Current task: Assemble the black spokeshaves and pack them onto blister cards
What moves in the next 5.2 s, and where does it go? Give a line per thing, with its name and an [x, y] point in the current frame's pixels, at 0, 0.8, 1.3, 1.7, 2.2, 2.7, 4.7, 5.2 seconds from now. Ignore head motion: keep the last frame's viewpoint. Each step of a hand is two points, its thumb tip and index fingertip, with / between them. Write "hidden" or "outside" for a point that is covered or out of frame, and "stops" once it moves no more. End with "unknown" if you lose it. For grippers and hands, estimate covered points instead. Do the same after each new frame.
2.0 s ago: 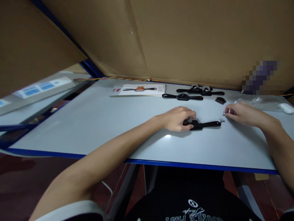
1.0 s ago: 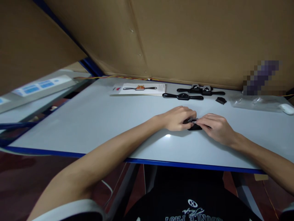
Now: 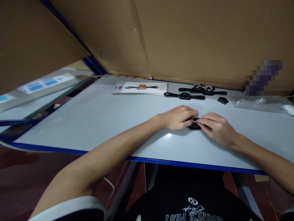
left hand: [192, 121]/[193, 123] [192, 118]/[192, 122] [192, 118]/[192, 122] [193, 118]/[191, 122] [194, 115]/[192, 118] [194, 115]/[192, 118] [197, 118]/[193, 117] [198, 114]/[193, 117]
right hand: [200, 123]/[195, 125] [198, 127]/[194, 128] [202, 130]/[196, 133] [204, 128]/[198, 131] [205, 127]/[198, 128] [204, 127]/[201, 128] unknown

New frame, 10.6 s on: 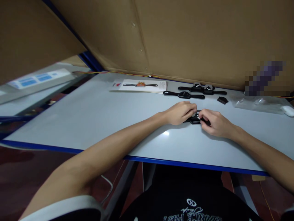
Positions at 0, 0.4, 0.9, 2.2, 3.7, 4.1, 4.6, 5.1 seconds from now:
left hand: [195, 110]/[191, 116] [195, 111]/[192, 116] [195, 110]/[191, 116] [196, 110]/[190, 117] [198, 119]/[188, 120] [197, 120]/[188, 119] [197, 122]/[192, 114] [196, 122]/[192, 113]
right hand: [202, 121]/[201, 122] [198, 120]/[200, 120] [199, 118]/[204, 122] [201, 120]/[193, 118] [203, 121]/[193, 118] [203, 121]/[194, 117] [201, 124]/[193, 114] [208, 125]/[193, 114]

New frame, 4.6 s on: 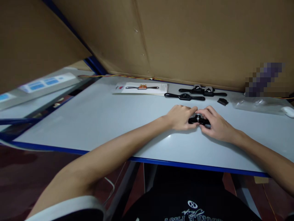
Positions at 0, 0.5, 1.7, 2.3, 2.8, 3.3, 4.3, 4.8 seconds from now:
black spokeshave: [198, 120] [199, 121] [202, 111] [218, 92] [199, 94] [195, 94] stops
black spokeshave: [185, 97] [185, 97] [185, 97] [186, 98] [191, 112] [191, 113] [194, 114] [186, 109]
black cap plate with steel blade: [223, 102] [223, 102] [223, 102] [223, 102] hidden hidden [222, 102] [215, 113]
small silver thumbscrew: [198, 118] [199, 119] hidden hidden [200, 93] [196, 93] stops
left hand: [197, 123]/[193, 115] [197, 123]/[192, 114] [178, 92]/[180, 93] [174, 101]/[183, 96] [186, 111]/[188, 109] [189, 113]/[189, 112] [190, 116]/[195, 112] [184, 112]/[188, 108]
right hand: [201, 125]/[194, 115] [208, 126]/[194, 116] [207, 116]/[216, 123] [221, 98]/[225, 107] [203, 100]/[209, 100] [202, 97]/[205, 96] [225, 103]/[228, 98] [215, 115]/[219, 114]

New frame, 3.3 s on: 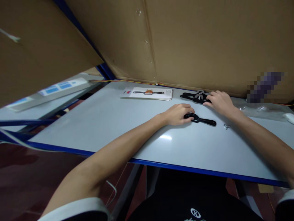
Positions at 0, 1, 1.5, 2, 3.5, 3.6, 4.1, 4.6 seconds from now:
black spokeshave: [194, 118] [197, 118] [190, 114] [189, 112] [195, 118] [197, 120] [198, 123] [198, 123]
black cap plate with steel blade: hidden [224, 107] [218, 118] [222, 120] [211, 136] [211, 136] [211, 136] [215, 141]
left hand: [193, 118]/[192, 116] [193, 120]/[198, 116] [188, 117]/[192, 113] [187, 115]/[189, 110] [192, 122]/[196, 117] [194, 123]/[197, 119] [196, 126]/[200, 122] [196, 126]/[200, 122]
right hand: [205, 102]/[208, 102] [228, 108]/[230, 104] [218, 120]/[222, 119] [221, 119]/[228, 119] [215, 132]/[215, 130] [215, 131]/[214, 129] [213, 141]/[209, 134] [217, 146]/[215, 138]

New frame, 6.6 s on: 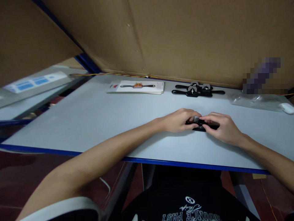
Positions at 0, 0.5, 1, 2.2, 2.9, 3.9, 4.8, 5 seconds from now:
small silver thumbscrew: [220, 122] [220, 122] hidden [202, 123] [202, 122] [204, 122] [199, 124] [198, 124]
right hand: [204, 125]/[198, 122] [226, 116]/[220, 115] [226, 122]/[225, 127] [205, 123]/[204, 126] [205, 122]/[204, 125] [207, 122]/[205, 124] [202, 124]/[196, 126] [202, 125]/[198, 127]

